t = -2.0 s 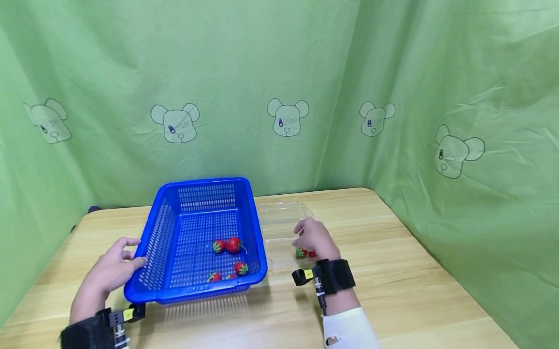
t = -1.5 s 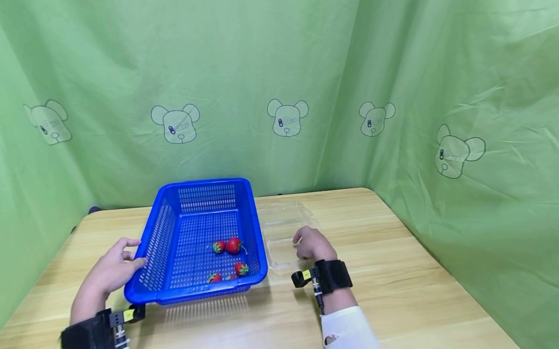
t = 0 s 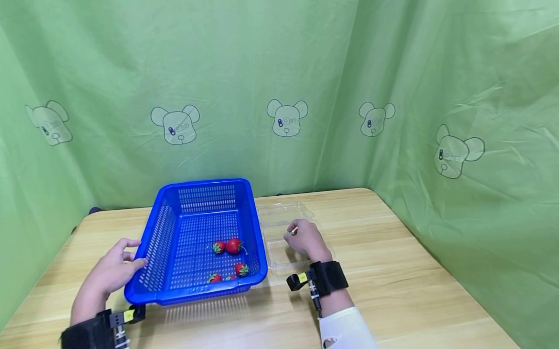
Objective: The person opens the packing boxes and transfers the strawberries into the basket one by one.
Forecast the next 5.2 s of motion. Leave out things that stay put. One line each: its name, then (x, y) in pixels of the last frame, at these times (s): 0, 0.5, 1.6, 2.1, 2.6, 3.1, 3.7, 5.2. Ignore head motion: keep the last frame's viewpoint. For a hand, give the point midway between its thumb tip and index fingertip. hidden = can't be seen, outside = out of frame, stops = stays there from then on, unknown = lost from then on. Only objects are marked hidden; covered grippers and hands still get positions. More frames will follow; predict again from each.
red strawberry with green leaves: (294, 232) (292, 228) (288, 223) (287, 221) (283, 221) (277, 221) (274, 224) (255, 234)
right hand: (301, 234) (297, 229) (293, 222) (291, 221) (287, 220) (282, 220) (278, 221) (261, 231)

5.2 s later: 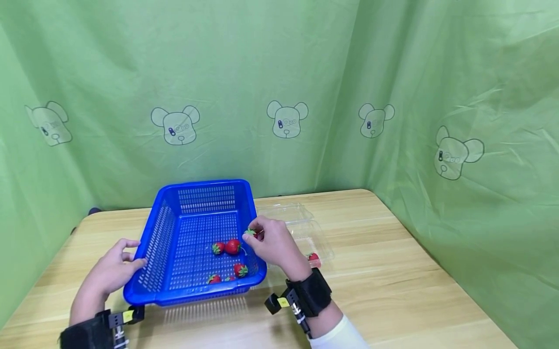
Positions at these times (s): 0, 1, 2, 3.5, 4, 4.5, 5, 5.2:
red strawberry with green leaves: (255, 235) (236, 249) (228, 271) stops
red strawberry with green leaves: (314, 260) (314, 260) (314, 260) (314, 260) (308, 260) (302, 260) (296, 256) (292, 254)
right hand: (261, 232) (243, 248) (252, 241) (309, 244) (311, 249) (308, 251) (304, 246) (301, 244)

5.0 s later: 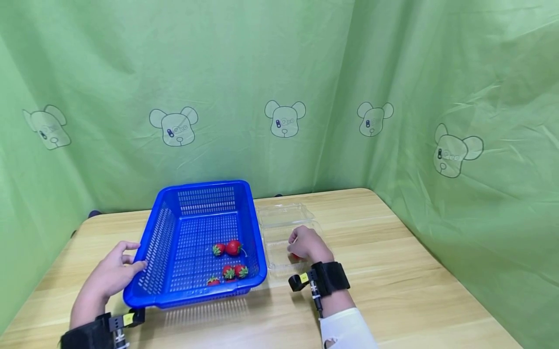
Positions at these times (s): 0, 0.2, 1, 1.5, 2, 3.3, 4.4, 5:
red strawberry with green leaves: (296, 256) (293, 254) (285, 244) (283, 240) (280, 237) (272, 233) (261, 235) (249, 241)
right hand: (304, 246) (301, 244) (294, 235) (292, 231) (290, 228) (281, 225) (270, 228) (257, 237)

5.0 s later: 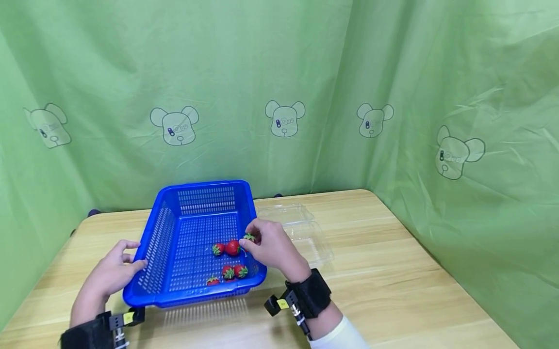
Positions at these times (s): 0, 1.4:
red strawberry with green leaves: (250, 241) (239, 276)

